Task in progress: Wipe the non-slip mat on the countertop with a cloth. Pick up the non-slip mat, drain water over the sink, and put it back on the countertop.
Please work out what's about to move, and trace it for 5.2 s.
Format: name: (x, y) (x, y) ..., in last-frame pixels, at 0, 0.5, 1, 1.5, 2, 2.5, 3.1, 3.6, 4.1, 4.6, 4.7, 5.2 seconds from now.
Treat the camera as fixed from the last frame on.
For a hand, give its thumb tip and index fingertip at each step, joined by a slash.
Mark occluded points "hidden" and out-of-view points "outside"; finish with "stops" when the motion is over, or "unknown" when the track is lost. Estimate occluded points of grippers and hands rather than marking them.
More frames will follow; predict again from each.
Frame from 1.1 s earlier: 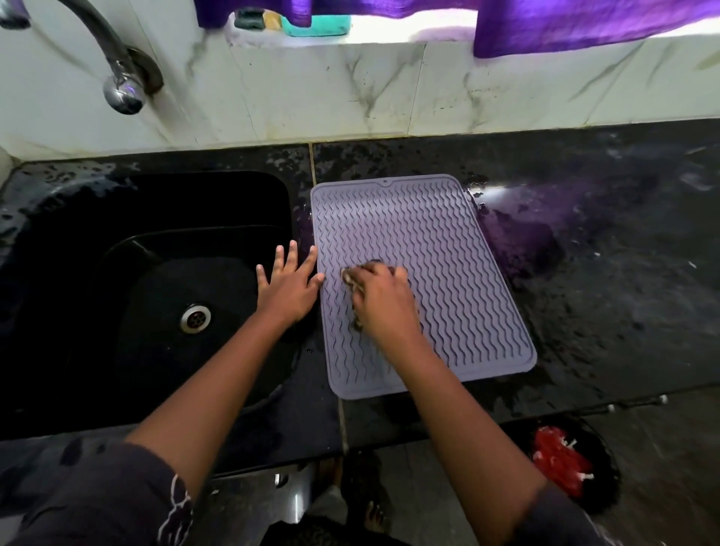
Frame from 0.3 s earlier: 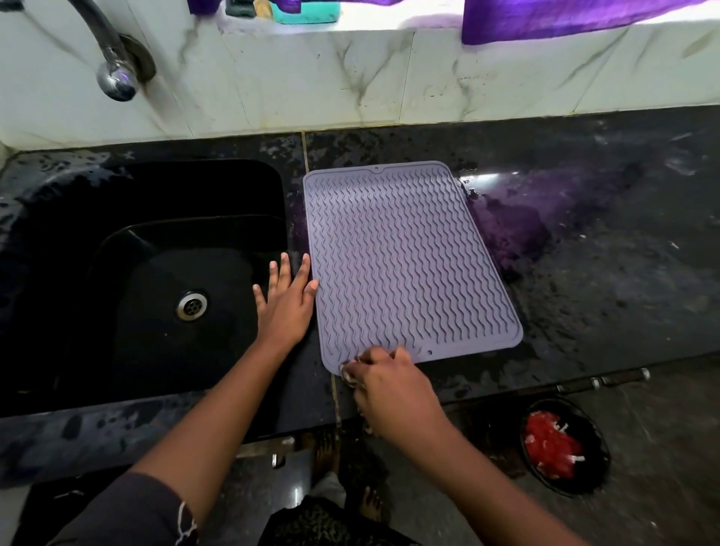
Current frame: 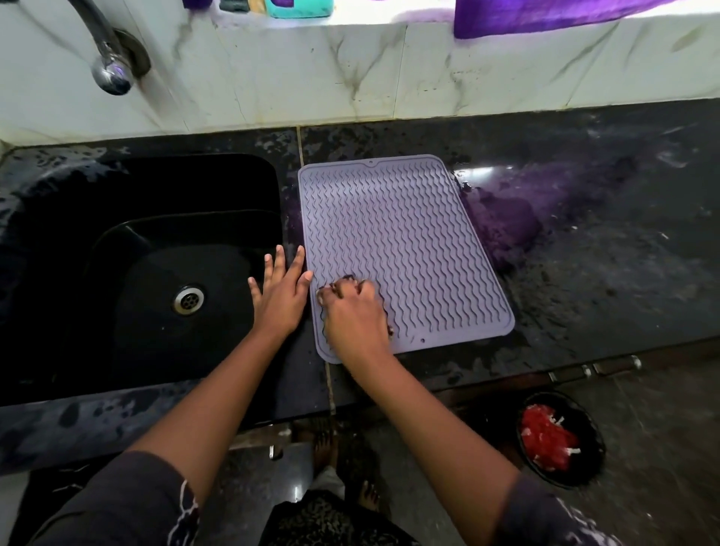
gray silicone non-slip mat: (396, 252) (396, 252) (396, 252) (396, 252) (396, 252) (396, 252) (396, 252) (396, 254) (402, 217) outside outside hidden
brown checkered cloth: (341, 293) (408, 346) (400, 322) (349, 367) (428, 236) (500, 157) (508, 196) stops
left hand: (309, 273)/(299, 247) (308, 272)/(299, 248) (308, 271)/(301, 247) (309, 269)/(303, 248) (432, 213)/(429, 222) (494, 127)/(491, 135) (502, 177)/(484, 165) (335, 185)/(306, 162) (303, 115)/(296, 119) outside outside outside
right hand: (329, 304)/(326, 285) (404, 352)/(406, 336) (384, 332)/(391, 314) (342, 363)/(342, 343) (415, 229)/(452, 179) (535, 222)/(522, 225) (532, 203)/(544, 204) (417, 172)/(420, 145) (432, 112)/(436, 102) outside outside outside

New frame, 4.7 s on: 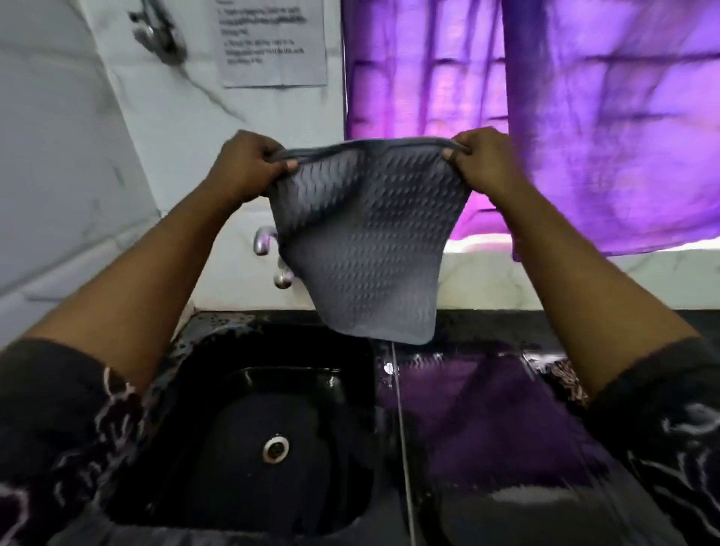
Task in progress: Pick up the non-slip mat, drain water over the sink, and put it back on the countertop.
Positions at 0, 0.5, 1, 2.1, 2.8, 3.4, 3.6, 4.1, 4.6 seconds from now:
gray silicone non-slip mat: (368, 239) (384, 267) (519, 384) (485, 415) (483, 437) (483, 439) (484, 439) (489, 426) (490, 422)
left hand: (291, 158)/(283, 166) (307, 152)/(303, 151) (417, 255)/(419, 256) (413, 494)/(413, 509) (444, 358)/(419, 343) (402, 346)/(394, 348) (403, 347)/(390, 342) (473, 395)/(446, 356) outside/(475, 471)
right hand: (444, 154)/(446, 161) (491, 164)/(497, 170) (585, 247)/(592, 252) (594, 508)/(598, 515) (492, 356)/(499, 342) (512, 343)/(518, 349) (513, 343)/(523, 334) (492, 382)/(506, 353) (533, 517)/(546, 468)

